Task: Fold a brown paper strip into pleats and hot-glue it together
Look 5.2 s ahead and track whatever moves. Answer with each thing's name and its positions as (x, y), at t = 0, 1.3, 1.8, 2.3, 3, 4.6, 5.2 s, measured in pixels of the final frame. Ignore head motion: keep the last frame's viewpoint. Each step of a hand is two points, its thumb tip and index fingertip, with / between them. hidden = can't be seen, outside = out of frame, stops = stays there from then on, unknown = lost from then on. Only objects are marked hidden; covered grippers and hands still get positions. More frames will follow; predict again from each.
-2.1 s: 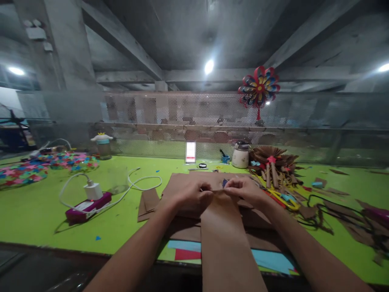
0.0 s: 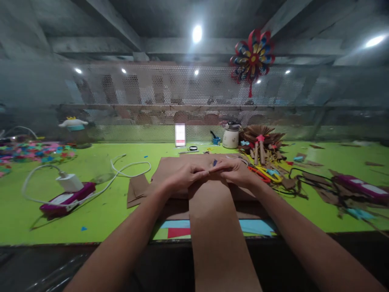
left hand: (210, 174)/(208, 183) (210, 173)/(211, 178) (203, 176)/(200, 182) (204, 176)/(200, 182) (198, 169)/(194, 175) (201, 173)/(201, 176) (204, 172)/(201, 174)
right hand: (217, 175)/(210, 172) (214, 171)/(212, 176) (216, 171)/(213, 175) (216, 173)/(213, 176) (221, 164)/(219, 167) (214, 174)/(213, 173) (216, 172)/(211, 167)

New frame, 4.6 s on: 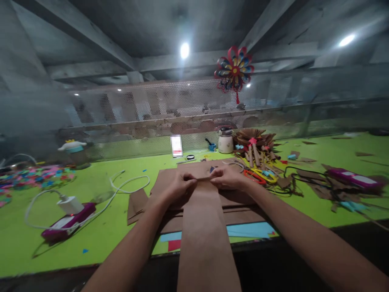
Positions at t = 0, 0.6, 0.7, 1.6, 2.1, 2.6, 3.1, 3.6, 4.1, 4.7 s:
left hand: (197, 182)/(197, 185) (199, 181)/(197, 184) (197, 181)/(197, 183) (204, 183)/(205, 190) (204, 184)/(207, 190) (206, 184)/(205, 190) (206, 183)/(205, 190) (201, 187)/(198, 193) (198, 187)/(197, 192) (195, 182)/(194, 187)
right hand: (210, 181)/(209, 181) (211, 180)/(206, 175) (210, 180)/(206, 176) (210, 182)/(204, 182) (213, 183)/(205, 180) (210, 181)/(211, 186) (209, 183)/(210, 187) (211, 182)/(211, 184) (215, 181)/(212, 185) (217, 175)/(220, 181)

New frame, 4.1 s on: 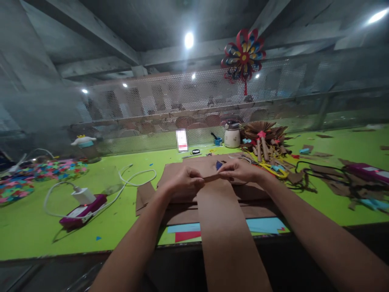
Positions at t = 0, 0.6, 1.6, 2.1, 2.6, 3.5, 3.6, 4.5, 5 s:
left hand: (204, 181)/(203, 186) (200, 176)/(200, 181) (209, 180)/(214, 180) (202, 171)/(204, 174) (202, 176)/(202, 179) (210, 177)/(211, 185) (211, 178)/(212, 184) (208, 176)/(210, 180) (209, 176)/(210, 180)
right hand: (222, 175)/(219, 179) (223, 169)/(226, 175) (214, 171)/(211, 176) (206, 176)/(207, 180) (213, 175)/(211, 172) (218, 174)/(214, 175) stops

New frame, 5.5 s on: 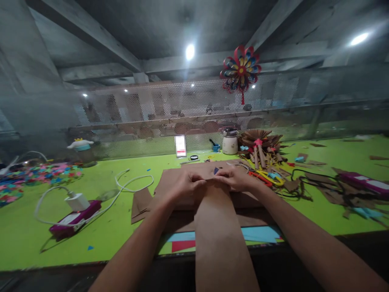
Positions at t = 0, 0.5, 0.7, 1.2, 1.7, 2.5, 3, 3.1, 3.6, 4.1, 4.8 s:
left hand: (206, 183)/(205, 189) (203, 183)/(203, 188) (203, 184)/(202, 190) (201, 181)/(199, 186) (197, 175)/(196, 181) (202, 175)/(206, 177) (207, 184)/(207, 188) (204, 181)/(205, 185) (200, 184)/(204, 180) (208, 182)/(213, 187) (209, 182)/(214, 184)
right hand: (216, 180)/(217, 185) (216, 181)/(215, 185) (217, 181)/(216, 185) (218, 179)/(218, 184) (221, 172)/(219, 179) (214, 173)/(213, 181) (214, 184)/(214, 187) (215, 183)/(210, 182) (219, 179)/(213, 176) (216, 183)/(208, 181) (222, 185)/(214, 178)

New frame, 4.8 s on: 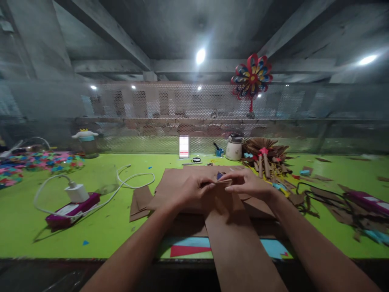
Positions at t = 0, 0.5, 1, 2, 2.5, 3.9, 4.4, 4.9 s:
left hand: (215, 186)/(219, 188) (213, 184)/(220, 183) (213, 183)/(218, 181) (208, 183)/(212, 185) (205, 183)/(208, 184) (211, 184)/(214, 188) (193, 164)/(199, 166) (208, 196)/(206, 198)
right hand: (228, 190)/(220, 182) (223, 183)/(220, 181) (223, 182)/(221, 179) (226, 181)/(223, 181) (226, 180)/(225, 183) (221, 189)/(214, 185) unknown

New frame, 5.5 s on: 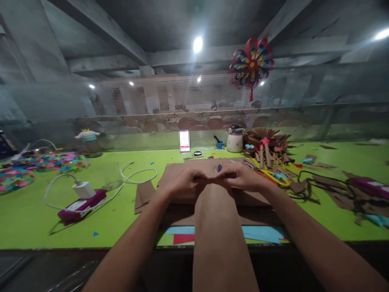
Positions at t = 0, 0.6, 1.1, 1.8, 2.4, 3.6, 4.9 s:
left hand: (203, 182)/(210, 183) (210, 176)/(209, 187) (212, 181)/(213, 187) (211, 180)/(215, 179) (214, 180)/(215, 184) (203, 178)/(199, 184) (203, 178)/(205, 182)
right hand: (222, 181)/(216, 180) (221, 179)/(212, 178) (221, 180)/(214, 178) (218, 179)/(219, 179) (220, 177)/(220, 182) (228, 168)/(227, 180) (215, 180)/(209, 178)

